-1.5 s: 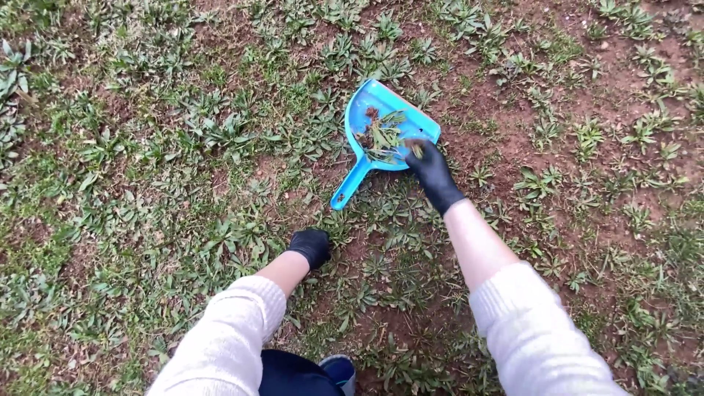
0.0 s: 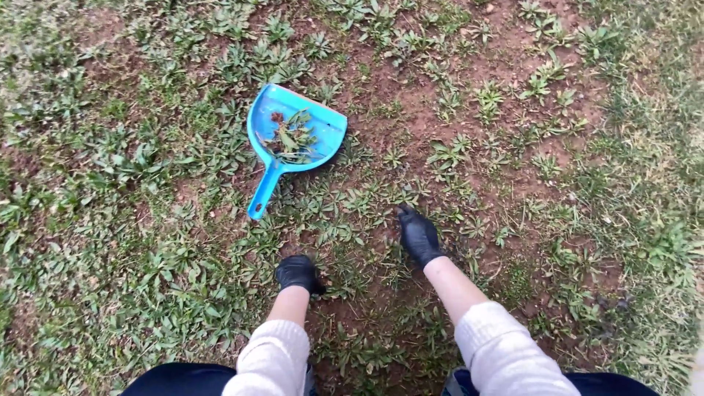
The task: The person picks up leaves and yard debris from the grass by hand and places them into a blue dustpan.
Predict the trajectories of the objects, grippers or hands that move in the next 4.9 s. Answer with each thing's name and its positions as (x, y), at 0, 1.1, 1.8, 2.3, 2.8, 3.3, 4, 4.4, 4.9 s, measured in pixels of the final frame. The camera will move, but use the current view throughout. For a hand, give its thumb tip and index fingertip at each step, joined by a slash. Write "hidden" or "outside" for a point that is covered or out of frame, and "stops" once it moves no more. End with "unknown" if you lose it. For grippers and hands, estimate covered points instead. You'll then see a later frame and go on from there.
left hand: (317, 272)/(310, 272) (326, 291)/(302, 273) unknown
right hand: (405, 225)/(401, 220) (445, 174)/(436, 152) (431, 160)/(453, 157) (435, 155)/(447, 165) (437, 160)/(443, 173) (461, 165)/(460, 166) (440, 160)/(447, 165) (434, 155)/(442, 166) (435, 151)/(446, 163)

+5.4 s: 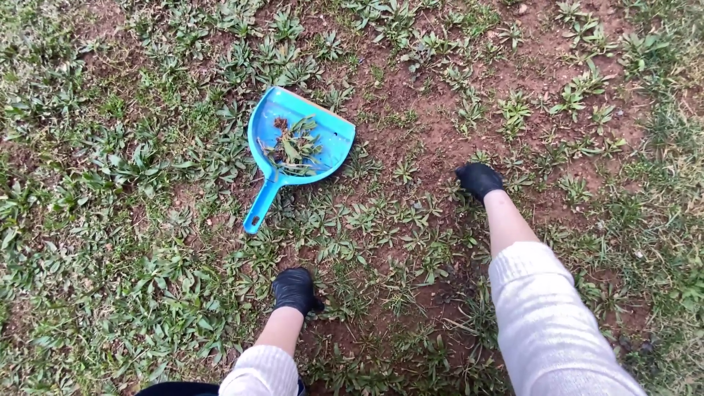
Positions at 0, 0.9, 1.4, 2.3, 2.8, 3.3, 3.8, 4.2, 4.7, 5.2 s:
blue dustpan: (297, 140) (297, 140) (297, 140) (297, 140) (297, 140) (297, 140) (297, 140) (297, 140) (309, 144) (227, 97)
left hand: (321, 306)/(305, 288) (321, 307)/(303, 289) (321, 306)/(304, 287) (325, 310)/(305, 290) (325, 307)/(308, 289) (329, 306)/(313, 285) (324, 307)/(307, 285) (325, 268)/(316, 264) (293, 210)/(281, 196) (239, 164)/(243, 164)
right hand: (454, 171)/(462, 180) (466, 182)/(466, 177) (460, 174)/(461, 183) (461, 176)/(463, 177) (462, 170)/(464, 175) (465, 156)/(461, 163) (306, 165)/(318, 146) (354, 268)/(357, 220) (356, 267)/(362, 219) (353, 271)/(357, 221)

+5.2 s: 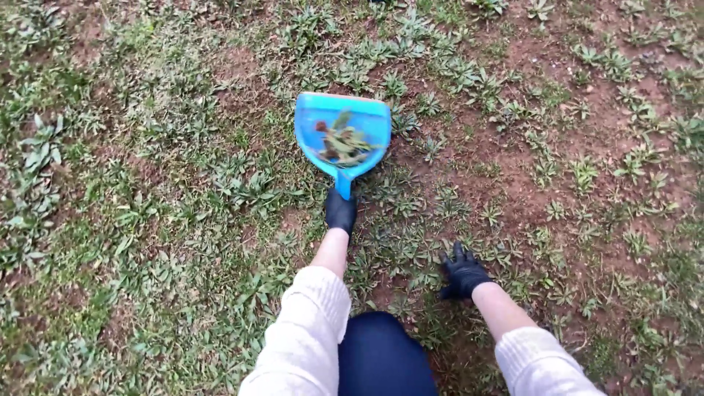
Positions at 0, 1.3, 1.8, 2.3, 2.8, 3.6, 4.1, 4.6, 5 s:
blue dustpan: (342, 136) (346, 134) (375, 97) (346, 111) (349, 97) (362, 85) stops
left hand: (352, 194)/(349, 194) (368, 184)/(350, 182) (402, 156)/(374, 161) (364, 163)/(344, 159) (350, 152)/(332, 148) (422, 195)/(401, 187) (417, 199)/(395, 183) (420, 197)/(399, 183) (421, 184)/(407, 180)
right hand: (438, 298)/(439, 253) (441, 196)/(440, 167) (436, 202)/(436, 172) (447, 198)/(445, 172) (452, 193)/(448, 172) (497, 154)/(494, 153) (515, 131)/(509, 128) (509, 141)/(507, 141) (501, 142)/(493, 129)

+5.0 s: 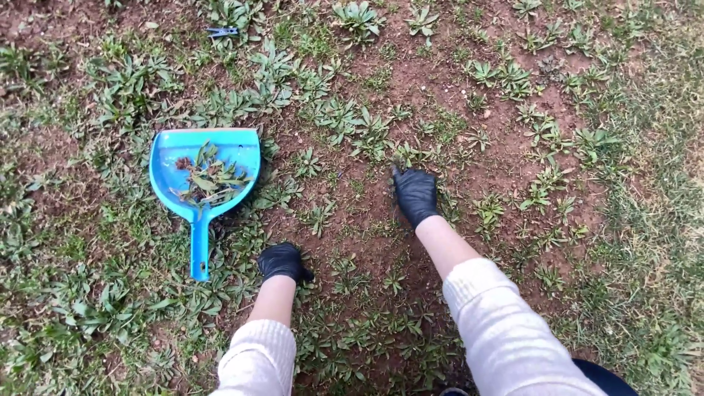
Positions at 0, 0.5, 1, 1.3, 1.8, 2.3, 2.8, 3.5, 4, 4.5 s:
left hand: (309, 269)/(295, 263) (298, 260)/(297, 264) (311, 276)/(297, 263) (311, 278)/(297, 262) (304, 268)/(296, 263) (306, 273)/(296, 263) (302, 265)/(297, 263) (312, 279)/(297, 263) (312, 279)/(298, 264) (306, 271)/(294, 261)
right hand: (403, 186)/(394, 170) (393, 189)/(389, 174) (399, 181)/(406, 171) (406, 184)/(408, 181) (415, 181)/(420, 171) (403, 188)/(402, 171) (389, 184)/(409, 187) (398, 170)/(403, 182) (421, 148)/(422, 156) (216, 189)/(246, 152)

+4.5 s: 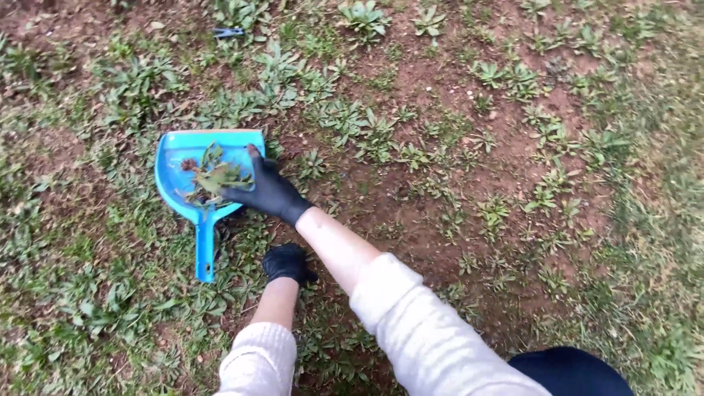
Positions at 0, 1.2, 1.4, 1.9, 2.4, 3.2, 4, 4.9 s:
left hand: (311, 269)/(299, 259) (322, 280)/(297, 261) stops
right hand: (223, 187)/(252, 150) (497, 246)/(496, 249) (472, 241)/(475, 233) (473, 235)/(482, 229) (472, 226)/(477, 230) (476, 214)/(485, 229) (477, 216)/(476, 227) (481, 227)/(476, 238)

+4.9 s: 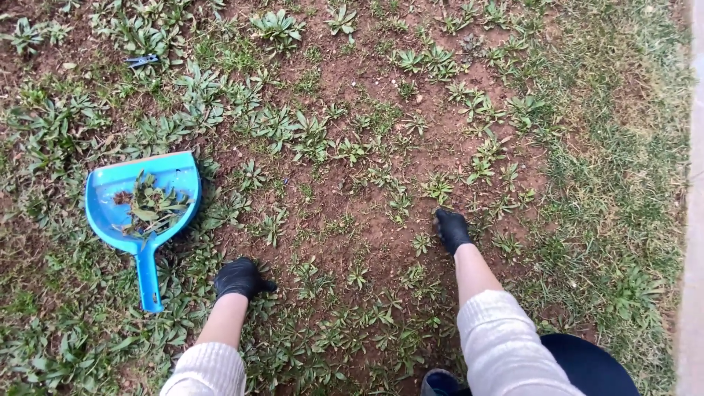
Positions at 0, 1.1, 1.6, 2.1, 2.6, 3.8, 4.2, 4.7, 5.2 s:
blue dustpan: (144, 202) (144, 202) (144, 202) (144, 202) (144, 202) (145, 205) (180, 196) (169, 156) (147, 147)
left hand: (281, 291)/(253, 278) (283, 291)/(253, 278) (284, 290)/(254, 278) (280, 290)/(252, 278) (279, 290)/(251, 276) (163, 288)/(144, 290) (185, 269)/(182, 253) (176, 233)/(177, 222) (159, 219)/(160, 206)
right hand: (435, 211)/(433, 222) (433, 209)/(432, 218) (439, 208)/(438, 215) (450, 213)/(446, 224) (407, 206)/(409, 213) (194, 199)/(206, 197) (211, 253)/(222, 236) (231, 313)/(225, 273) (236, 317)/(230, 273)

